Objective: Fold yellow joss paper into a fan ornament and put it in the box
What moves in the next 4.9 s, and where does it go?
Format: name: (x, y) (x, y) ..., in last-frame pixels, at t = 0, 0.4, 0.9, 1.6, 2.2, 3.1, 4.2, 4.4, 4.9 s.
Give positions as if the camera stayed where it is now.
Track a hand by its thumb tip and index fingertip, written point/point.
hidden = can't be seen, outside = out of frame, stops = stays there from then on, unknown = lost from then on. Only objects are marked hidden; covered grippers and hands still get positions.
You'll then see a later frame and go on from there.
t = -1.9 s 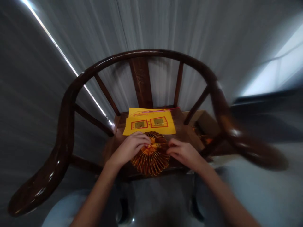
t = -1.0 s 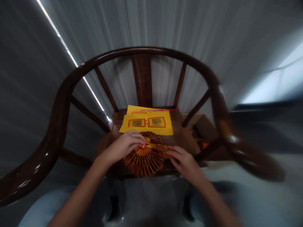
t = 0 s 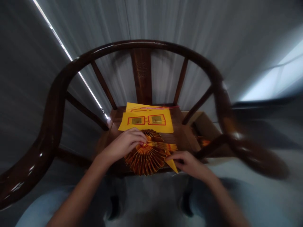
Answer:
right hand: (176, 161)/(165, 161) (169, 156)/(168, 159) (168, 147)/(167, 152) (166, 144)/(164, 146) (166, 162)/(161, 162) (167, 158)/(161, 156) (162, 159)/(155, 158) (161, 158)/(156, 157) (160, 155)/(156, 156)

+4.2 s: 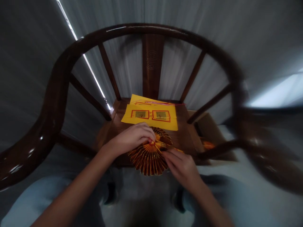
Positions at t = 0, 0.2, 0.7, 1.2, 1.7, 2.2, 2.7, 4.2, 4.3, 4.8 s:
right hand: (167, 156)/(160, 154) (165, 155)/(160, 153) (165, 152)/(160, 152) (168, 154)/(160, 153) (178, 153)/(172, 152) (176, 158)/(173, 160) (173, 157)/(170, 160) (167, 153)/(164, 155) (166, 153)/(163, 155) (163, 153)/(159, 155)

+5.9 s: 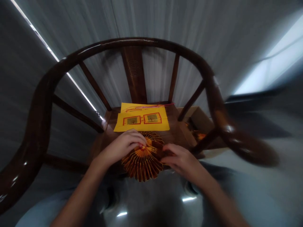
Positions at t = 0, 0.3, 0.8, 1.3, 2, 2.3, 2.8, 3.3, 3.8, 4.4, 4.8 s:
right hand: (167, 158)/(161, 162) (166, 162)/(163, 167) (165, 161)/(161, 164) (173, 157)/(170, 161) (171, 163)/(165, 165) (170, 160)/(162, 162) (166, 161)/(164, 166) (165, 163)/(165, 169) (176, 157)/(170, 158) (171, 158)/(168, 153) (177, 162)/(168, 164)

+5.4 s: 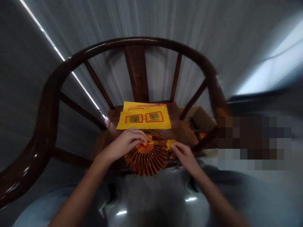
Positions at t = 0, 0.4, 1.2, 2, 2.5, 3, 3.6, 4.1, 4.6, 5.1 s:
right hand: (169, 145)/(168, 149) (169, 153)/(164, 153) (163, 167)/(156, 167) (159, 166)/(153, 165) (162, 157)/(157, 157) (161, 154)/(158, 157) (157, 153)/(151, 155) (154, 151)/(150, 154) (152, 152)/(147, 155) (152, 149)/(147, 153)

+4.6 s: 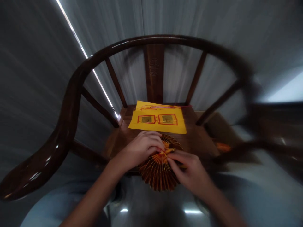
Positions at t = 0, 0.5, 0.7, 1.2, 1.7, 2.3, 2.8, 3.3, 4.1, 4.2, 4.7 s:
right hand: (169, 157)/(164, 160) (170, 154)/(164, 158) (171, 155)/(163, 157) (172, 153)/(163, 155) (185, 157)/(174, 158) (188, 169)/(176, 167) (185, 168)/(175, 170) (181, 170)/(173, 164) (196, 171)/(192, 175) (194, 171)/(189, 175) (192, 170)/(190, 172)

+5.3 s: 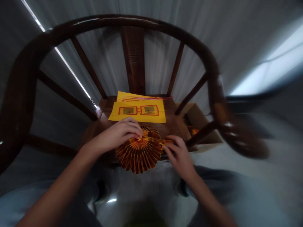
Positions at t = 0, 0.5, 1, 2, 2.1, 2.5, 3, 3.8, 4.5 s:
right hand: (165, 146)/(162, 146) (163, 157)/(158, 156) (167, 156)/(157, 153) (162, 156)/(156, 154) (160, 158)/(154, 156) (161, 157)/(154, 156) (157, 155)/(151, 157) (154, 152)/(148, 153) (155, 150)/(148, 151)

